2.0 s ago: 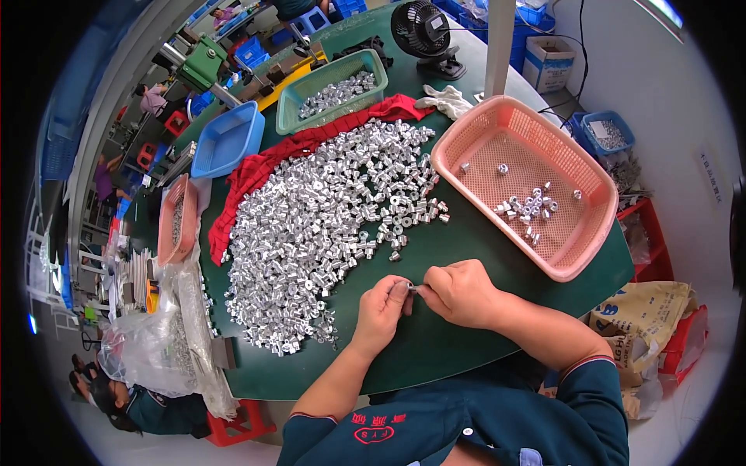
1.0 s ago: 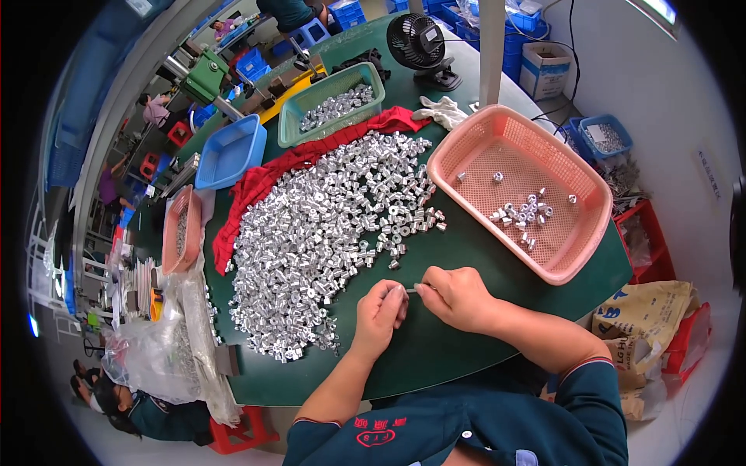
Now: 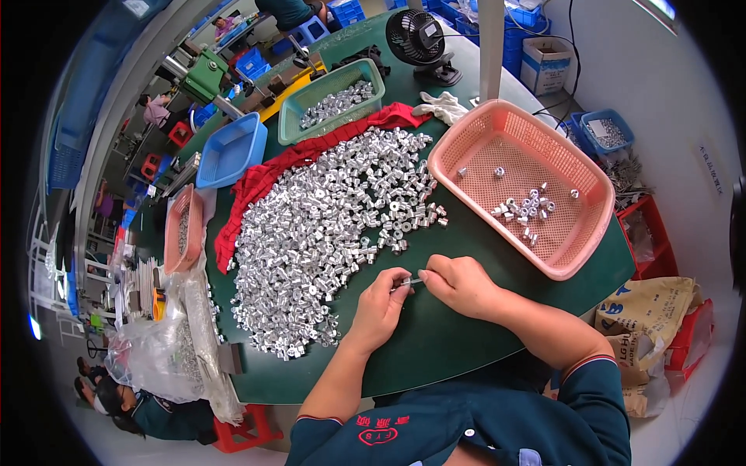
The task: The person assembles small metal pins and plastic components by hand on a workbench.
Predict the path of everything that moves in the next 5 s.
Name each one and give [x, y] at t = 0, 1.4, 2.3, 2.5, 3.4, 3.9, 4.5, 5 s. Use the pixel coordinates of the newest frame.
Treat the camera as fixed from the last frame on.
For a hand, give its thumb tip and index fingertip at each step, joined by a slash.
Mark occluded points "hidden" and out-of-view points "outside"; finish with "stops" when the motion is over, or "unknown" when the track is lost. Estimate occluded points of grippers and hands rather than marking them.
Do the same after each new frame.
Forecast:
thin metal gauge pin: [415, 281] hidden [418, 273] [418, 274] [424, 266] [429, 266] [420, 280] [423, 279]
small silver bushing: [404, 281] [435, 277] [484, 190] hidden hidden hidden hidden hidden
small silver bushing: hidden hidden hidden hidden [408, 267] [394, 272] [414, 280] [413, 281]
left hand: [407, 286]/[404, 274] [436, 280]/[437, 286] [480, 196]/[475, 186] [465, 184]/[465, 175] [410, 272]/[403, 262] [401, 277]/[391, 268] [407, 277]/[414, 278] [413, 285]/[416, 278]
right hand: [423, 274]/[435, 277] [442, 275]/[453, 280] [421, 268]/[438, 270] [420, 269]/[436, 270] [428, 258]/[442, 262] [432, 258]/[445, 263] [427, 277]/[444, 278] [428, 271]/[444, 278]

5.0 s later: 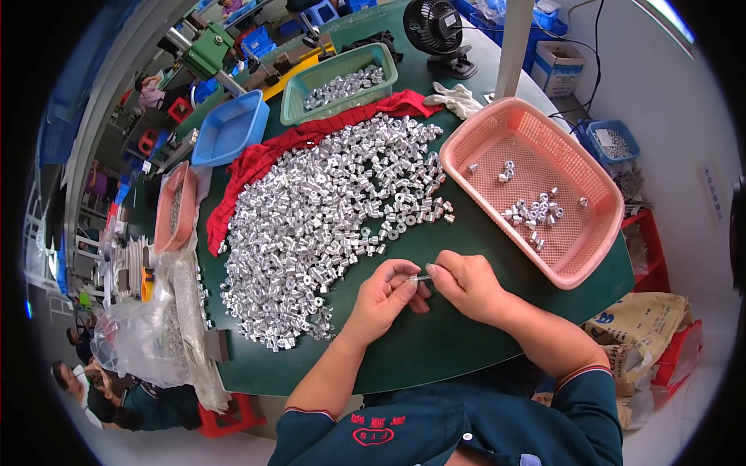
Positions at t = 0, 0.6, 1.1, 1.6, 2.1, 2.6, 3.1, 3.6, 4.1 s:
left hand: [414, 283]/[417, 275] [408, 271]/[410, 296] [416, 279]/[424, 280] [413, 277]/[416, 287] [396, 257]/[403, 282] [314, 86]/[315, 90] [361, 242]/[359, 234] [390, 274]/[383, 265] [393, 266]/[401, 271]
right hand: [430, 269]/[446, 277] [425, 286]/[445, 287] [429, 274]/[443, 277] [426, 279]/[444, 283] [428, 267]/[443, 270] [422, 282]/[442, 282] [426, 272]/[445, 275] [422, 277]/[442, 278] [424, 280]/[434, 274]

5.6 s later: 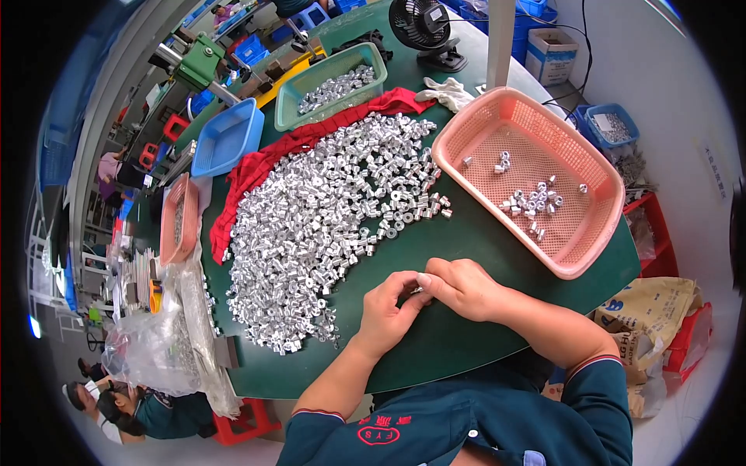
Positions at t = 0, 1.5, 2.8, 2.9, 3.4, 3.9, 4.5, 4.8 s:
thin metal gauge pin: [417, 289] [415, 273] [418, 283] [415, 280] [419, 278] [425, 281] [424, 258] [413, 273]
small silver bushing: [411, 291] [401, 277] [406, 284] [404, 280] [405, 278] [412, 279] [383, 267] [431, 213]
left hand: [426, 290]/[422, 278] [394, 271]/[404, 267] [401, 274]/[406, 292] [398, 270]/[404, 294] [407, 278]/[408, 278] [420, 289]/[415, 270] [375, 259]/[388, 266] [435, 218]/[439, 206]
right hand: [420, 277]/[435, 287] [424, 277]/[430, 272] [424, 289]/[441, 285] [425, 288]/[439, 284] [425, 282]/[444, 280] [424, 272]/[437, 290] [426, 261]/[437, 262] [418, 275]/[433, 270]

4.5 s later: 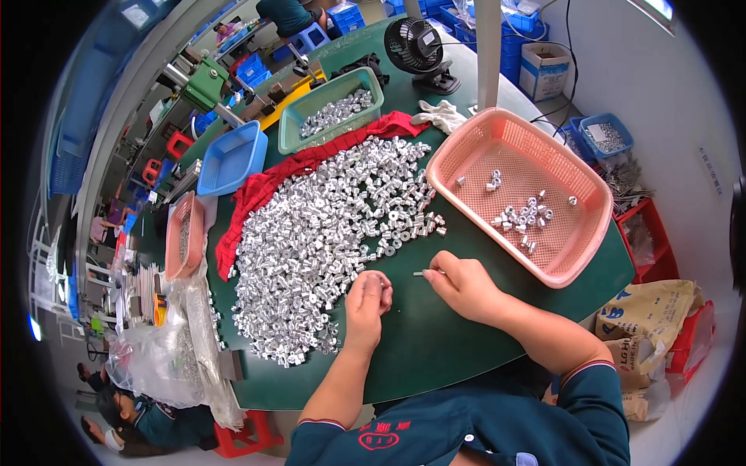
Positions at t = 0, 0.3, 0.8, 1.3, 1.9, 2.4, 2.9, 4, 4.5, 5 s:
thin metal gauge pin: [421, 274] [411, 289] [417, 276] [426, 257] [422, 268] [414, 288] [413, 286] [416, 278] [416, 274] [413, 300]
small silver bushing: [382, 283] [426, 231] hidden hidden hidden hidden hidden hidden hidden hidden
small silver bushing: hidden hidden hidden hidden hidden hidden hidden [362, 258] [385, 276] [395, 310]
left hand: [374, 276]/[387, 282] [429, 236]/[433, 225] [388, 208]/[393, 199] [394, 260]/[387, 246] [383, 274]/[390, 272] [390, 280]/[399, 281] [393, 283]/[402, 278] [370, 264]/[364, 253] [388, 282]/[380, 276] [403, 313]/[393, 301]
right hand: [422, 276]/[433, 277] [416, 290]/[430, 285] [419, 278]/[431, 274] [430, 256]/[439, 258] [424, 271]/[432, 270] [419, 295]/[425, 286] [423, 291]/[430, 284] [424, 280]/[429, 277] [419, 279]/[423, 272] [417, 304]/[416, 293]

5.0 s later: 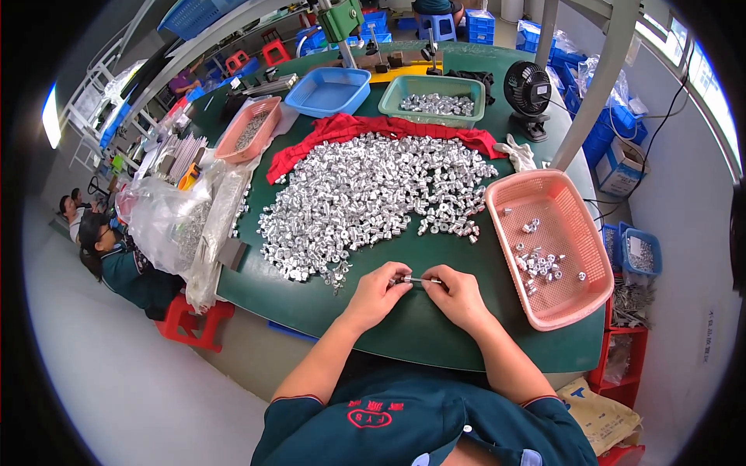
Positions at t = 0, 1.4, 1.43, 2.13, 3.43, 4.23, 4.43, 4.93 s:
thin metal gauge pin: [423, 280] [412, 305] [413, 305] [425, 302] [430, 331] [468, 309] [448, 312] [441, 311]
small silver bushing: [404, 280] [400, 300] [400, 300] [416, 298] hidden [458, 300] [446, 305] [414, 291]
left hand: [409, 285]/[407, 271] [402, 298]/[404, 300] [402, 298]/[404, 299] [417, 298]/[413, 300] [429, 312]/[423, 332] [471, 280]/[469, 273] [446, 306]/[435, 311] [411, 281]/[425, 293]
right hand: [425, 283]/[428, 276] [414, 309]/[422, 305] [415, 309]/[422, 305] [429, 302]/[430, 312] [432, 332]/[448, 335] [477, 301]/[474, 324] [454, 312]/[460, 331] [439, 320]/[444, 307]

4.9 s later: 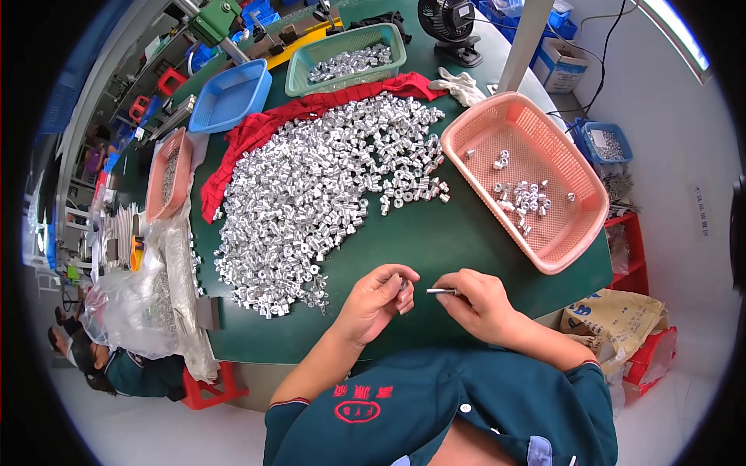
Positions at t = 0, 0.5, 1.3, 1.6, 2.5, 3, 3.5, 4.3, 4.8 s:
thin metal gauge pin: [441, 291] [426, 291] [429, 292] [427, 293] [417, 294] [430, 290] [429, 271] stops
small silver bushing: [403, 282] [403, 291] [404, 291] [404, 292] [400, 295] [401, 283] [338, 66] hidden hidden
left hand: [397, 274]/[416, 278] [394, 284]/[405, 282] [402, 292]/[410, 282] [407, 293]/[414, 291] [413, 295]/[411, 284] [399, 274]/[405, 278] [345, 63]/[350, 69] [349, 241]/[341, 228] [371, 237]/[359, 212]
right hand: [442, 300]/[442, 287] [430, 302]/[438, 284] [431, 303]/[439, 290] [430, 300]/[435, 288] [432, 291]/[440, 293] [431, 295]/[442, 287] [429, 277]/[441, 270] stops

